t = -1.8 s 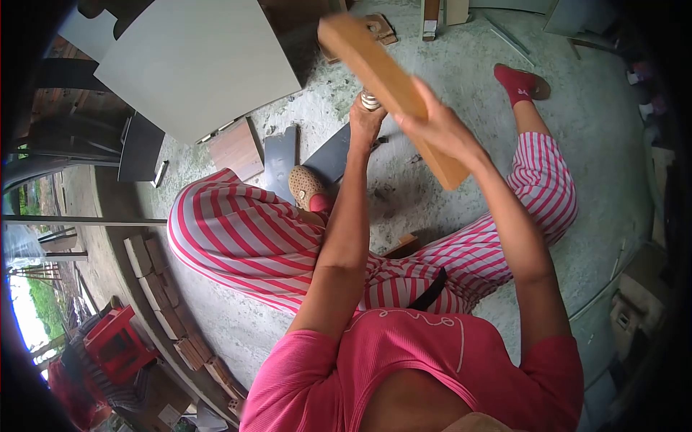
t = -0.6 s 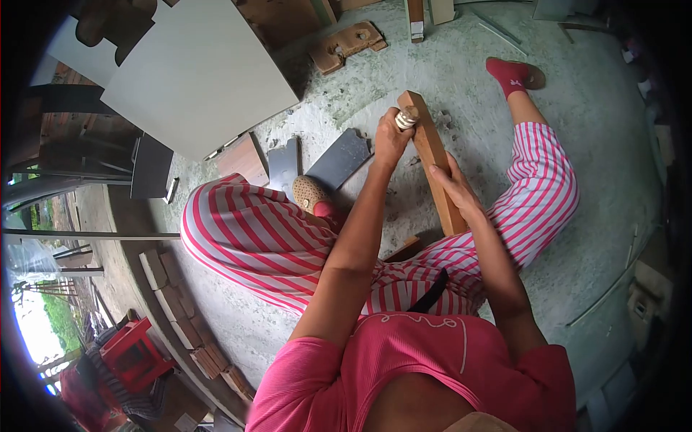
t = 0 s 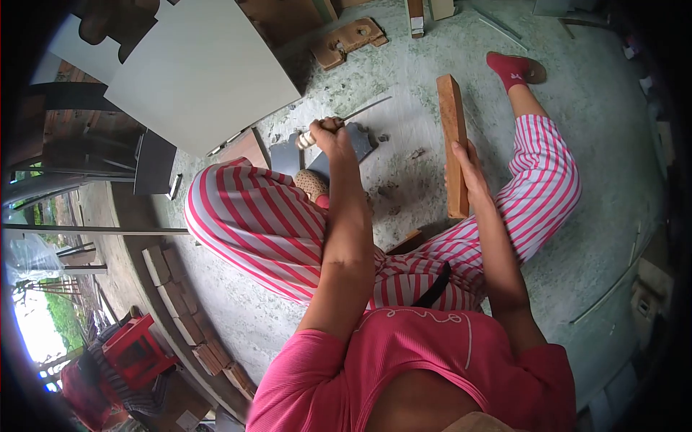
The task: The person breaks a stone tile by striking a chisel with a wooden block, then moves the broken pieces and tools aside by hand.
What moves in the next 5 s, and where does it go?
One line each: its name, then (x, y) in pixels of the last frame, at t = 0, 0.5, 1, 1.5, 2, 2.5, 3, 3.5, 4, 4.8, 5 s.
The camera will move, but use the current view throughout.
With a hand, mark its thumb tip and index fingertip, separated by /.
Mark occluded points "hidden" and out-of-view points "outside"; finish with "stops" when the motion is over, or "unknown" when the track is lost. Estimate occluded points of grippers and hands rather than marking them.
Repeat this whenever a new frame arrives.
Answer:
long wooden block: (454, 146) (447, 145) (461, 132) (464, 121) (443, 134) (442, 132) (443, 135) (433, 135) (429, 130) (397, 65) (361, 57)
chisel with ringed wooden handle: (335, 124) (347, 118) (399, 124) (400, 123) (363, 111) (327, 130) (349, 124) (325, 111) (335, 108) (343, 111) (349, 110)
left hand: (321, 114)/(320, 119) (358, 104)/(348, 102) (415, 121)/(406, 110) (417, 122)/(409, 111) (374, 103)/(365, 101) (323, 116)/(319, 121) (346, 103)/(341, 108) (330, 89)/(316, 90) (345, 90)/(333, 89) (357, 97)/(348, 96) (361, 97)/(352, 93)
right hand: (455, 144)/(458, 140) (449, 144)/(452, 139) (459, 142)/(471, 130) (452, 148)/(477, 127) (440, 148)/(458, 130) (442, 145)/(456, 130) (442, 146)/(456, 131) (433, 148)/(446, 132) (429, 142)/(444, 120) (372, 66)/(382, 17) (370, 100)/(378, 49)

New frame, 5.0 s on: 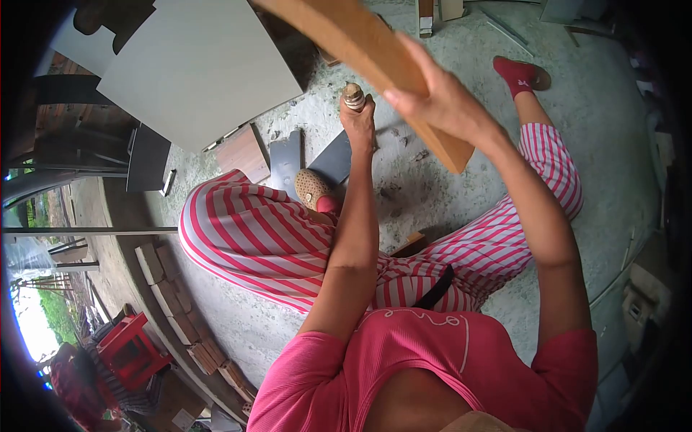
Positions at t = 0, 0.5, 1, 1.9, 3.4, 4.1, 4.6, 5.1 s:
long wooden block: (384, 59) (445, 108) (452, 151) (450, 98) (437, 72) (409, 106) (429, 94) (445, 94)
chisel with ringed wooden handle: (357, 110) (342, 107) (345, 110) (347, 105) (366, 101) (363, 107) (350, 98) (352, 105)
left hand: (370, 97)/(361, 93) (354, 92)/(347, 95) (356, 95)/(349, 97) (360, 94)/(352, 93) (384, 98)/(380, 87) (385, 101)/(381, 91) (367, 91)/(359, 88) (367, 98)/(359, 95)
right hand: (394, 107)/(400, 51) (455, 128)/(450, 101) (460, 165)/(462, 144) (453, 102)/(448, 58) (434, 75)/(443, 27) (410, 126)/(422, 90) (437, 119)/(442, 73) (452, 111)/(452, 70)

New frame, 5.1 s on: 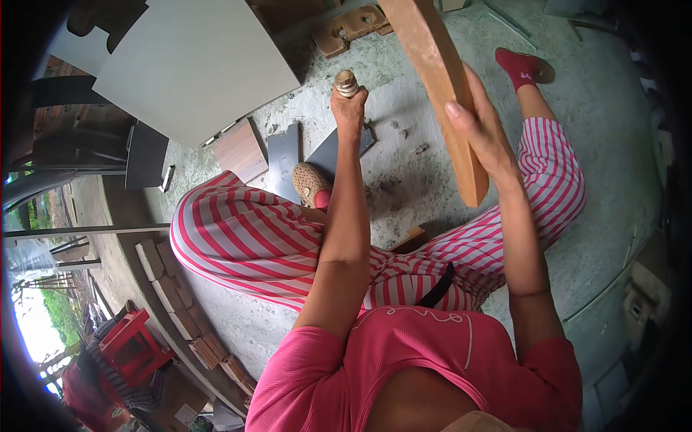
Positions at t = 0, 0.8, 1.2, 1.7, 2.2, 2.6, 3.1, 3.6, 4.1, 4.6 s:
long wooden block: (446, 86) (454, 64) (456, 83) (434, 66) (438, 52) (435, 66) (406, 65) (393, 80) (391, 105) (444, 140)
chisel with ringed wooden handle: (349, 98) (354, 95) (353, 99) (356, 98) (356, 99) (358, 99) (356, 101) (359, 103) (352, 107) (322, 135)
left hand: (365, 91)/(357, 87) (372, 92)/(364, 89) (369, 93)/(361, 90) (372, 93)/(365, 87) (372, 96)/(366, 89) (373, 97)/(367, 91) (372, 97)/(367, 90) (377, 97)/(371, 91) (372, 97)/(369, 89) (310, 121)/(308, 124)
right hand: (453, 105)/(453, 62) (434, 58)/outside (461, 97)/(464, 42) (425, 73)/(425, 19) (420, 47)/outside (421, 61)/(416, 20) (399, 82)/(407, 43) (396, 105)/(403, 68) (390, 126)/(400, 97) (448, 152)/(449, 135)

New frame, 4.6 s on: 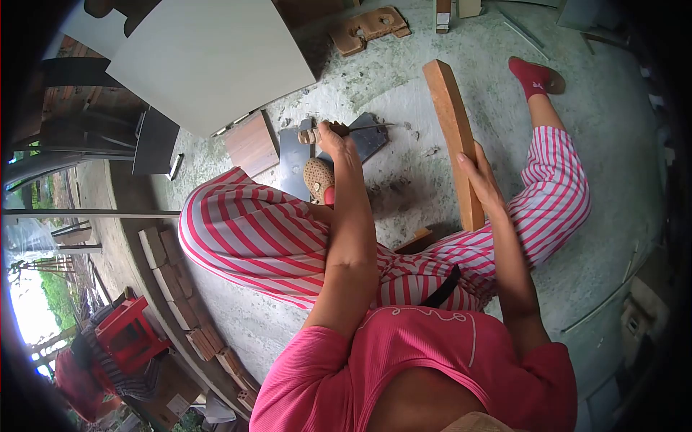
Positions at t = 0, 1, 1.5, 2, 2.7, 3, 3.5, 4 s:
chisel with ringed wooden handle: (336, 132) (362, 108) (372, 105) (363, 100) (363, 104) (393, 108) (382, 104) (345, 125)
left hand: (325, 117)/(323, 120) (374, 94)/(366, 93) (387, 95)/(378, 90) (374, 90)/(369, 89) (374, 91)/(366, 91) (407, 100)/(399, 94) (394, 95)/(387, 90) (331, 116)/(333, 120)
right hand: (461, 154)/(462, 139) (459, 159)/(463, 142) (455, 159)/(461, 144) (453, 156)/(459, 142) (453, 158)/(460, 143) (459, 157)/(472, 137) (448, 162)/(463, 134) (463, 154)/(471, 135)

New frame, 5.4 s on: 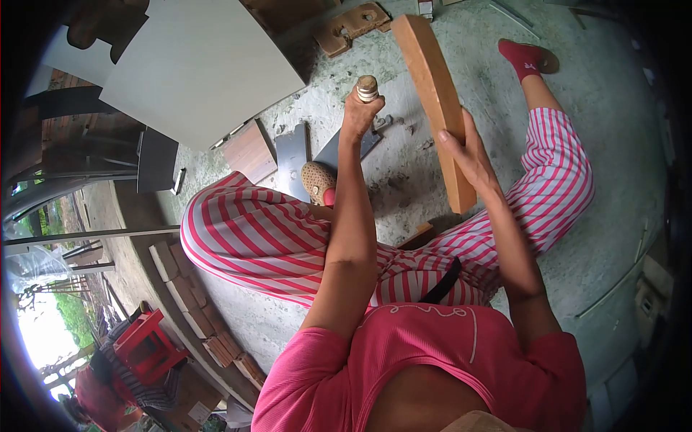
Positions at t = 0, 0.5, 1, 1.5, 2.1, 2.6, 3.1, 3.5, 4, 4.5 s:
long wooden block: (441, 111) (400, 106) (394, 99) (418, 62) (429, 51) (438, 53) (439, 105) (446, 120) (443, 120) hidden
chisel with ringed wooden handle: (364, 103) (365, 106) (364, 105) (364, 101) (364, 102) (365, 103) (347, 109) (322, 126) (330, 129) (331, 118)
left hand: (383, 100)/(375, 95) (391, 97)/(378, 88) (385, 96)/(378, 85) (381, 95)/(375, 87) (380, 96)/(373, 90) (381, 98)/(374, 91) (362, 99)/(356, 97) (312, 112)/(311, 116) (318, 115)/(319, 119) (331, 99)/(327, 104)
right hand: (444, 133)/(453, 107) (408, 132)/(419, 94) (403, 121)/(418, 81) (414, 98)/(437, 48) (412, 65)/(435, 15) (414, 53)/outside (440, 118)/(445, 105) (449, 132)/(452, 121) (447, 132)/(451, 121) unknown

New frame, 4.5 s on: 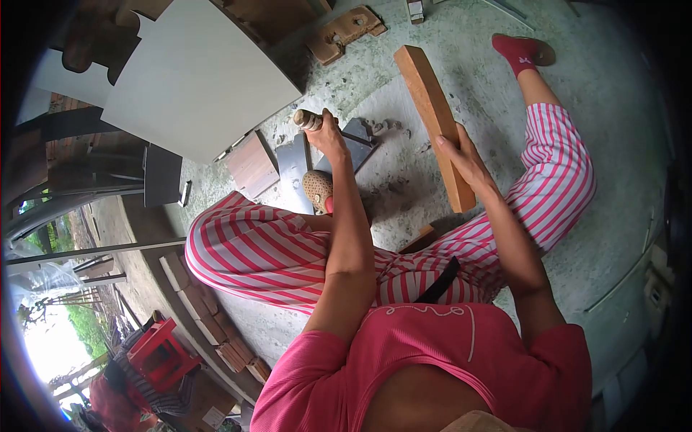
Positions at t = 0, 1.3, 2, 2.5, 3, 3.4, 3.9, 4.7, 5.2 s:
long wooden block: hidden (374, 114) (400, 115) (445, 81) (391, 88) (397, 108) (443, 135) (441, 131) (435, 120)
chisel with ringed wooden handle: (325, 129) (355, 122) (364, 119) (363, 117) (367, 116) (368, 116) (349, 125) (320, 136) (353, 132)
left hand: (324, 110)/(321, 115) (367, 104)/(355, 108) (381, 107)/(369, 105) (382, 111)/(372, 108) (385, 110)/(377, 103) (386, 110)/(378, 105) (362, 110)/(355, 112) (319, 123)/(315, 127) (359, 117)/(350, 118)

